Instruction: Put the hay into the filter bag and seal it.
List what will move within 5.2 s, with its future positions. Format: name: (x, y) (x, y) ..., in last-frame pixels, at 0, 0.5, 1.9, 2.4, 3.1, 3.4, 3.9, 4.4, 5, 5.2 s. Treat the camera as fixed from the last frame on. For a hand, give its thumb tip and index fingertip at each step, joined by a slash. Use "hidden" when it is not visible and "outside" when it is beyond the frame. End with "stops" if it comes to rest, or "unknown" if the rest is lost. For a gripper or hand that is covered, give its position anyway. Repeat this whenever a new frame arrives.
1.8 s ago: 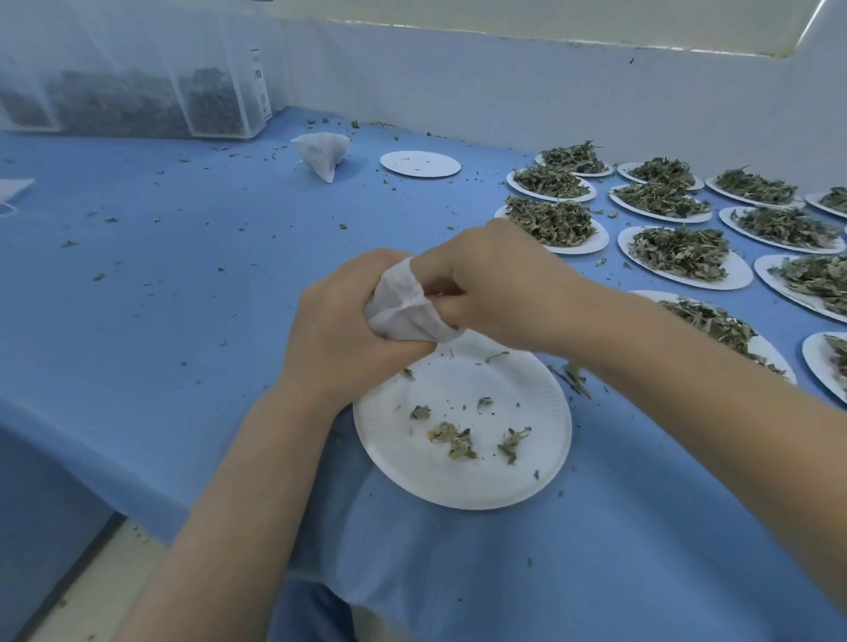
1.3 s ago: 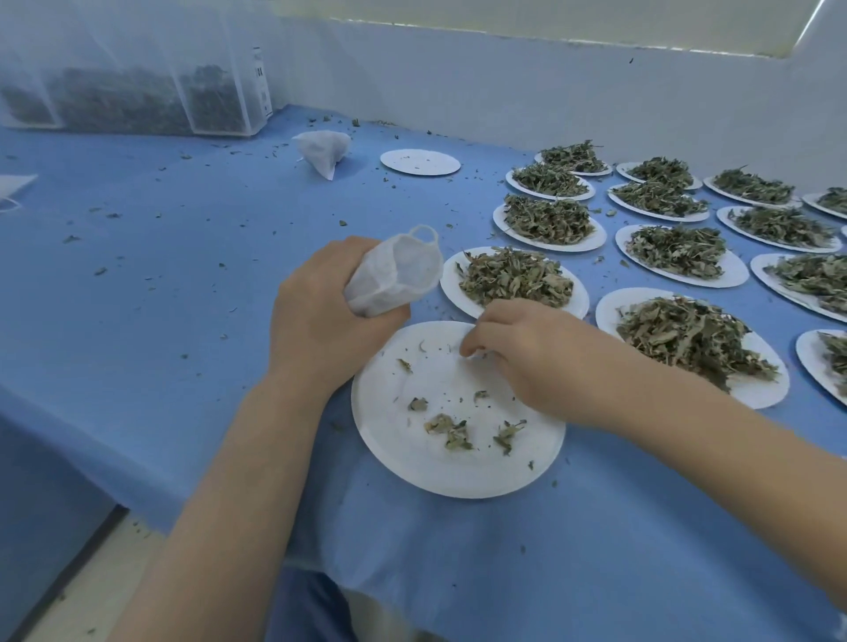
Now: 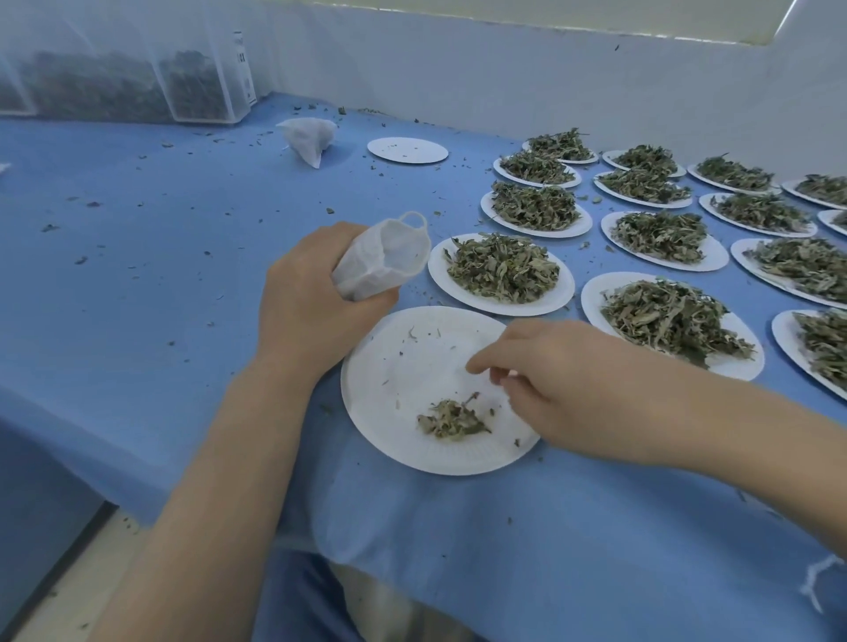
white drawstring filter bag: (379, 261) (380, 262) (380, 263) (387, 257) (346, 82) (343, 94) (360, 117) (353, 135) stops
white paper plate: (445, 390) (445, 390) (432, 382) (425, 380) (427, 116) (412, 124) (416, 127) (424, 134) stops
left hand: (389, 274)/(379, 254) (388, 277)/(378, 256) (413, 295)/(384, 252) (399, 279)/(373, 261) (360, 109)/(320, 74) (355, 116)/(321, 95) (359, 125)/(351, 108) (467, 137)/(474, 130) outside outside
right hand: (488, 375)/(443, 358) (425, 418)/(404, 425) (415, 483)/(477, 345) (397, 486)/(480, 318) (388, 139)/(469, 109) (380, 135)/(441, 125) (376, 139)/(412, 129) (444, 177)/(472, 128) outside outside

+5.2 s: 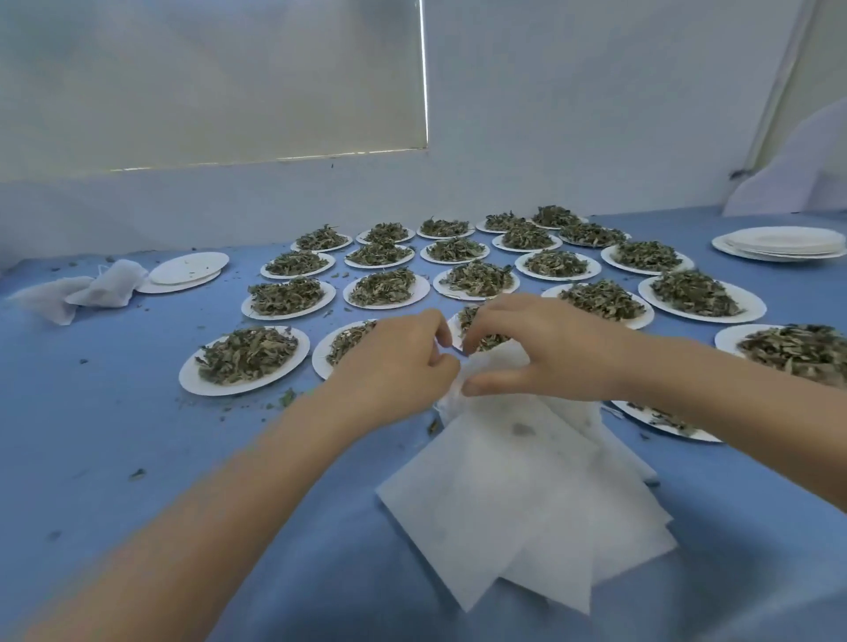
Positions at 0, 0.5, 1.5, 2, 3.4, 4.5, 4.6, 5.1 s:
white drawstring filter bag: (483, 477) (490, 473) (200, 274) (185, 284) (175, 278) (183, 343) (183, 344) (180, 334)
bunch of dried hay: hidden hidden hidden hidden hidden (256, 337) (256, 330) (212, 308)
left hand: (449, 349)/(454, 347) (485, 441)/(463, 401) (193, 189)/(199, 194) (164, 209)/(191, 213) (163, 305)/(180, 247) (168, 358)/(185, 317) (172, 359)/(185, 317) (179, 354)/(179, 311)
right hand: (459, 388)/(456, 352) (474, 379)/(468, 357) (226, 228)/(233, 197) (169, 227)/(189, 232) (161, 212)/(143, 267) (248, 339)/(245, 335) (248, 331)/(244, 330) (215, 306)/(201, 302)

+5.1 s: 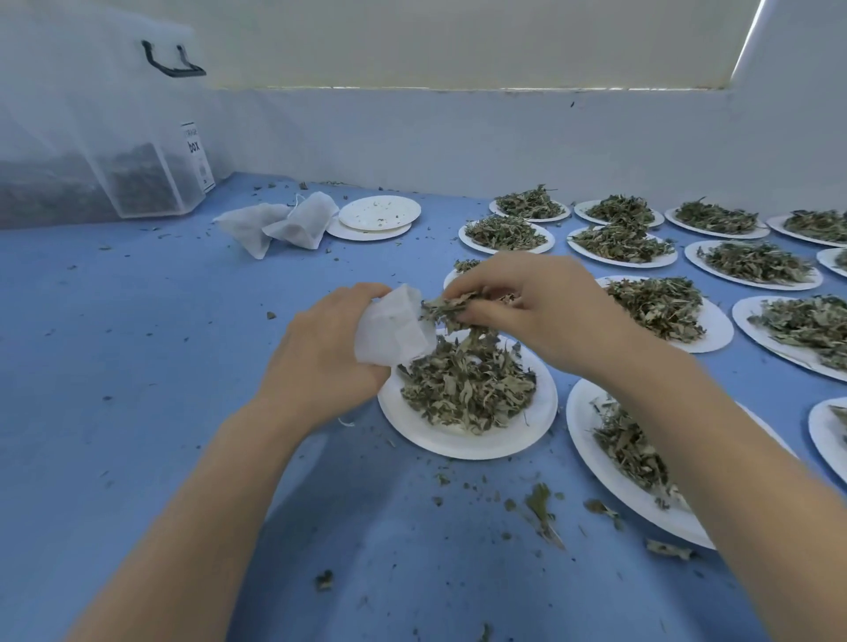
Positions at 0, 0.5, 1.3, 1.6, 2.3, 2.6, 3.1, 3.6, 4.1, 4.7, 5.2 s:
white drawstring filter bag: (389, 328) (403, 333) (408, 335) (410, 336) (408, 340) (412, 344) (407, 337) (392, 331) (384, 332) (409, 334) (414, 335)
bunch of dried hay: hidden hidden hidden hidden (499, 370) (496, 322) hidden hidden hidden hidden hidden
bunch of dried hay: hidden hidden hidden hidden hidden hidden hidden hidden (442, 379) (453, 318) hidden
left hand: (381, 353)/(391, 293) (408, 363)/(410, 298) (428, 362)/(420, 302) (428, 363)/(418, 300) (414, 374)/(413, 304) (419, 378)/(419, 304) (429, 367)/(421, 296) (409, 364)/(401, 296) (404, 365)/(390, 296) (427, 368)/(410, 288) (448, 362)/(431, 304)
right hand: (452, 308)/(434, 296) (433, 343)/(416, 297) (430, 327)/(413, 336) (439, 318)/(420, 302) (499, 368)/(485, 369) (489, 306)/(482, 306) (435, 346)/(389, 329) (420, 313)/(414, 307) (439, 375)/(422, 371) (458, 302)/(447, 300) (441, 336)/(407, 313)

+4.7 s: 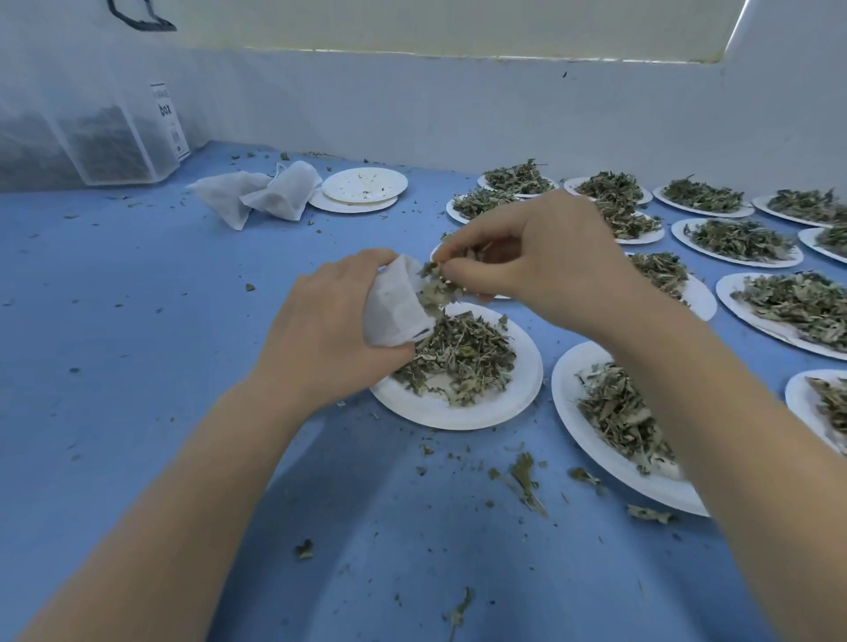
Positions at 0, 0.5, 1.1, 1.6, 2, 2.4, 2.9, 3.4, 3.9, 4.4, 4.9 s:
white drawstring filter bag: (393, 304) (398, 304) (388, 302) (369, 301) (373, 309) (395, 310) (403, 318) (388, 293) (399, 308) (394, 307) (392, 316)
bunch of dried hay: hidden hidden (436, 337) (435, 332) (432, 280) (438, 298) hidden hidden hidden hidden hidden
left hand: (412, 339)/(395, 256) (433, 331)/(416, 272) (400, 336)/(392, 257) (378, 332)/(370, 262) (381, 339)/(376, 271) (409, 346)/(402, 269) (424, 348)/(408, 284) (421, 313)/(401, 263) (424, 331)/(413, 266) (415, 341)/(408, 265) (414, 352)/(397, 286)
right hand: (444, 268)/(432, 265) (426, 304)/(391, 280) (439, 322)/(429, 286) (430, 332)/(437, 327) (435, 273)/(441, 269) (408, 299)/(401, 305) (411, 305)/(406, 272) (403, 289)/(406, 269) (411, 296)/(401, 304) (426, 297)/(404, 287) (465, 349)/(459, 344)

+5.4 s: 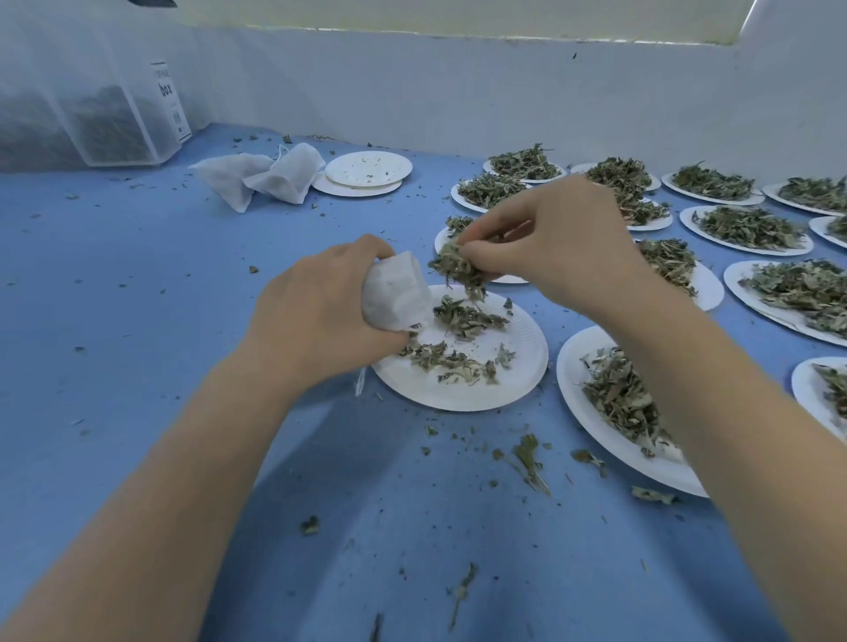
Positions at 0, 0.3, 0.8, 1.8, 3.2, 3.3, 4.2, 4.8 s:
white drawstring filter bag: (394, 294) (391, 283) (397, 288) (403, 286) (372, 269) (373, 269) (410, 284) (406, 279)
bunch of dried hay: (459, 262) (422, 256) (419, 258) hidden hidden hidden hidden hidden
bunch of dried hay: (466, 318) (466, 318) (466, 318) (466, 318) (453, 331) (452, 332) (458, 265) hidden
left hand: (405, 329)/(392, 262) (413, 316)/(385, 259) (424, 316)/(404, 272) (429, 307)/(409, 260) (349, 304)/(356, 250) (350, 305)/(358, 253) (390, 320)/(397, 261) (405, 322)/(410, 255)
right hand: (465, 244)/(454, 244) (416, 264)/(402, 267) (420, 286)/(415, 248) (417, 270)/(400, 270) (427, 339)/(428, 308) (426, 348)/(420, 318) (437, 282)/(413, 271) (427, 262)/(398, 261)

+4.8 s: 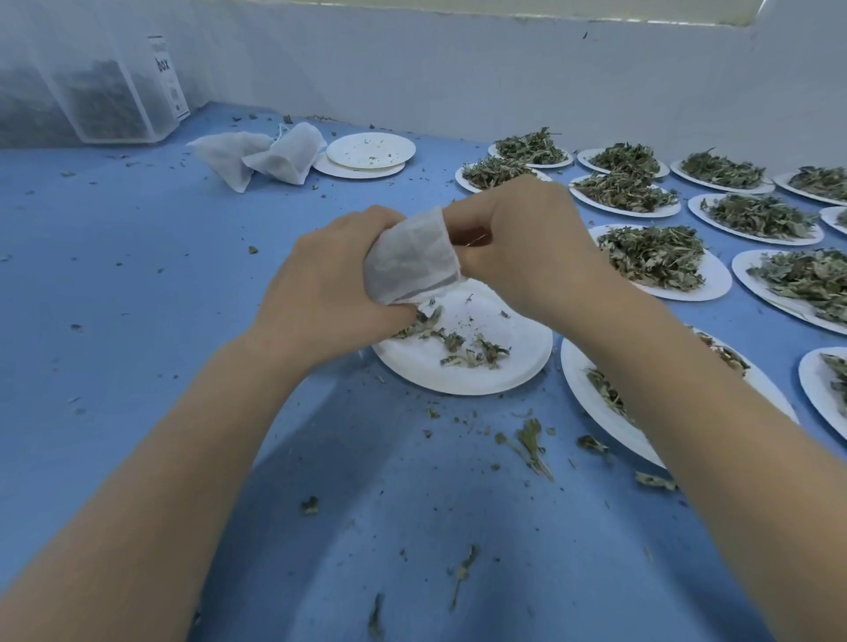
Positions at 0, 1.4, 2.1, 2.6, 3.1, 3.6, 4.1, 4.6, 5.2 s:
white drawstring filter bag: (409, 259) (346, 246) (353, 253) (358, 262) (357, 258) (356, 258) (366, 268) (385, 259) (390, 259)
bunch of dried hay: (454, 344) (410, 321) (461, 345) (462, 344) (454, 350) (456, 338) (474, 286) (434, 237) hidden
left hand: (408, 304)/(414, 235) (327, 287)/(326, 237) (332, 293)/(333, 247) (337, 300)/(339, 259) (333, 297)/(338, 254) (333, 297)/(337, 252) (343, 302)/(352, 262) (397, 308)/(390, 265) (433, 294)/(423, 245)
right hand: (431, 242)/(402, 241) (409, 289)/(384, 280) (426, 304)/(415, 317) (491, 291)/(440, 314) (405, 346)/(408, 342) (430, 361)/(426, 351) (467, 307)/(451, 300) (414, 249)/(383, 227) (410, 266)/(374, 268)

